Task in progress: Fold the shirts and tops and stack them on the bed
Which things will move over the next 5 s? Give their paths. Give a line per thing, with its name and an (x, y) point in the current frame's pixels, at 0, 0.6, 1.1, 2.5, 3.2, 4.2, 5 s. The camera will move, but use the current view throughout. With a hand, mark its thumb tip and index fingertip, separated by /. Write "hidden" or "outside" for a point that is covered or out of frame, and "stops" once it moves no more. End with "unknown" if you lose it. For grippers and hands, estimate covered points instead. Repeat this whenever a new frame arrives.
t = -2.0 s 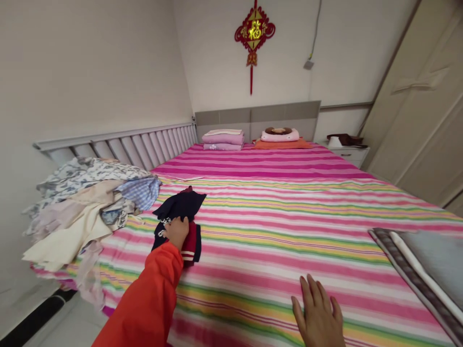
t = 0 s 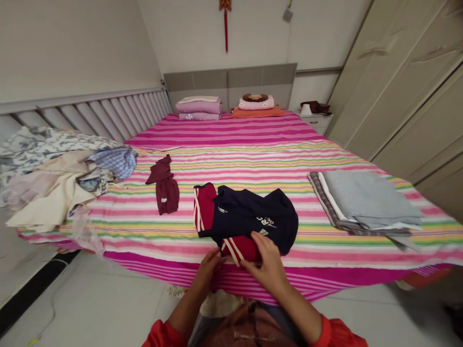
navy T-shirt with red sleeves: (246, 220) (250, 224) (253, 226) (253, 132) (243, 182) (243, 186) (243, 187)
left hand: (223, 253)/(221, 249) (212, 241)/(208, 231) (209, 245)/(214, 226) (196, 85)/(196, 97) (209, 209)/(210, 209) (182, 188)/(180, 191) (229, 201)/(228, 194)
right hand: (249, 255)/(253, 233) (302, 272)/(299, 273) (304, 268)/(302, 266) (338, 92)/(338, 89) (290, 206)/(285, 204) (305, 188)/(307, 192) (260, 205)/(262, 195)

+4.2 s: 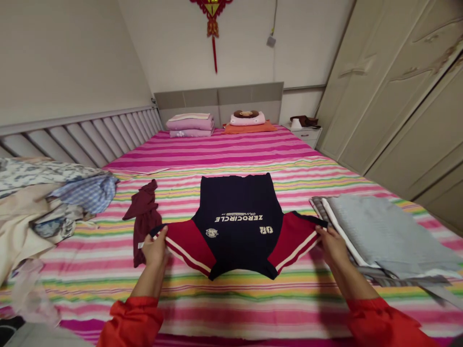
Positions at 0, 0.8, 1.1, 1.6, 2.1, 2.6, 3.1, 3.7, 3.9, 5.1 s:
left hand: (165, 227)/(164, 229) (223, 237)/(222, 227) (194, 242)/(193, 235) (218, 272)/(226, 265) (215, 274)/(220, 277) (221, 284)/(230, 281) (212, 225)/(212, 217) (211, 205)/(210, 198) (216, 201)/(215, 195) (224, 182)/(221, 178)
right hand: (312, 221)/(314, 226) (260, 241)/(261, 228) (284, 251)/(288, 236) (273, 274)/(265, 271) (275, 282)/(270, 284) (273, 285)/(266, 287) (267, 230)/(267, 220) (262, 206)/(263, 198) (260, 200)/(262, 193) (253, 182)/(257, 177)

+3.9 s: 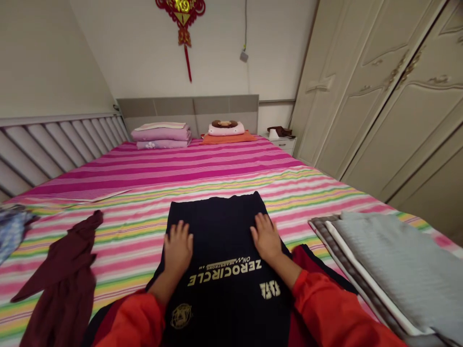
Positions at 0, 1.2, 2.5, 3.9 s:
navy T-shirt with red sleeves: (221, 268) (221, 268) (221, 268) (226, 283)
left hand: (191, 237)/(190, 226) (203, 205)/(199, 199) (173, 274)/(171, 258) outside
right hand: (250, 229)/(251, 218) (239, 202)/(243, 195) (267, 250)/(269, 235) unknown

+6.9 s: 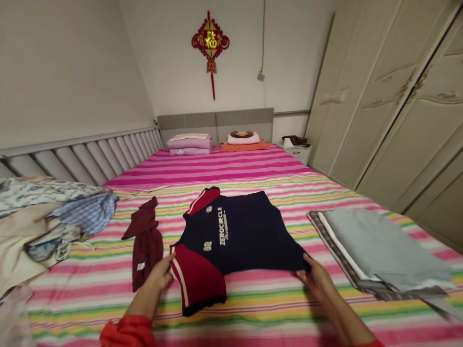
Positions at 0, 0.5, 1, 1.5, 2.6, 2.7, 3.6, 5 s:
navy T-shirt with red sleeves: (235, 231) (234, 243) (242, 271) (237, 257) (241, 246) (241, 246) (241, 246) hidden
left hand: (180, 255)/(185, 251) (193, 301)/(192, 298) outside (174, 304)/(181, 297) (236, 272)/(237, 258) (231, 273)/(233, 259) (230, 263)/(233, 251) unknown
right hand: (298, 252)/(301, 252) (302, 276)/(310, 280) (326, 327)/(336, 329) (322, 278)/(321, 279) (241, 273)/(237, 257) (249, 269)/(246, 254) (291, 258)/(289, 246) (290, 258)/(288, 249)

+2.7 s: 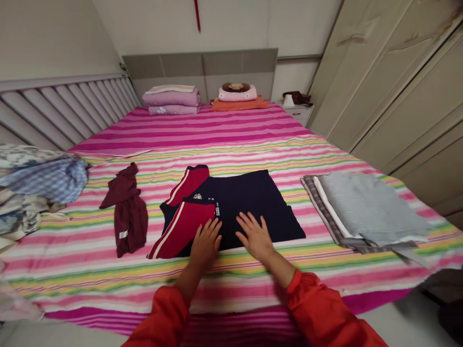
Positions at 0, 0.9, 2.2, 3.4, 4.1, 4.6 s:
navy T-shirt with red sleeves: (231, 210) (231, 210) hidden (230, 223) stops
right hand: (237, 231)/(235, 218) (279, 220)/(278, 210) (278, 220)/(277, 212) (280, 200)/(274, 199) (282, 207)/(274, 200) (213, 205)/(216, 194)

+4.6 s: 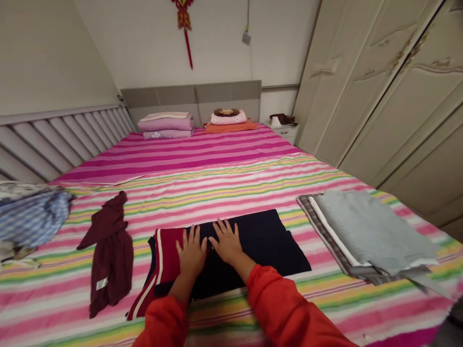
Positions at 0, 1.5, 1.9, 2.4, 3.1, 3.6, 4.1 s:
left hand: (204, 239)/(199, 226) (173, 262)/(165, 250) (191, 250)/(186, 236) (233, 241)/(225, 228) (248, 245)/(250, 231) (253, 249)/(254, 236) (194, 243)/(188, 230)
right hand: (208, 235)/(211, 221) (266, 227)/(267, 216) (282, 228)/(285, 223) (280, 228)/(287, 234) (272, 210)/(274, 216) (272, 210)/(276, 208) (205, 239)/(210, 224)

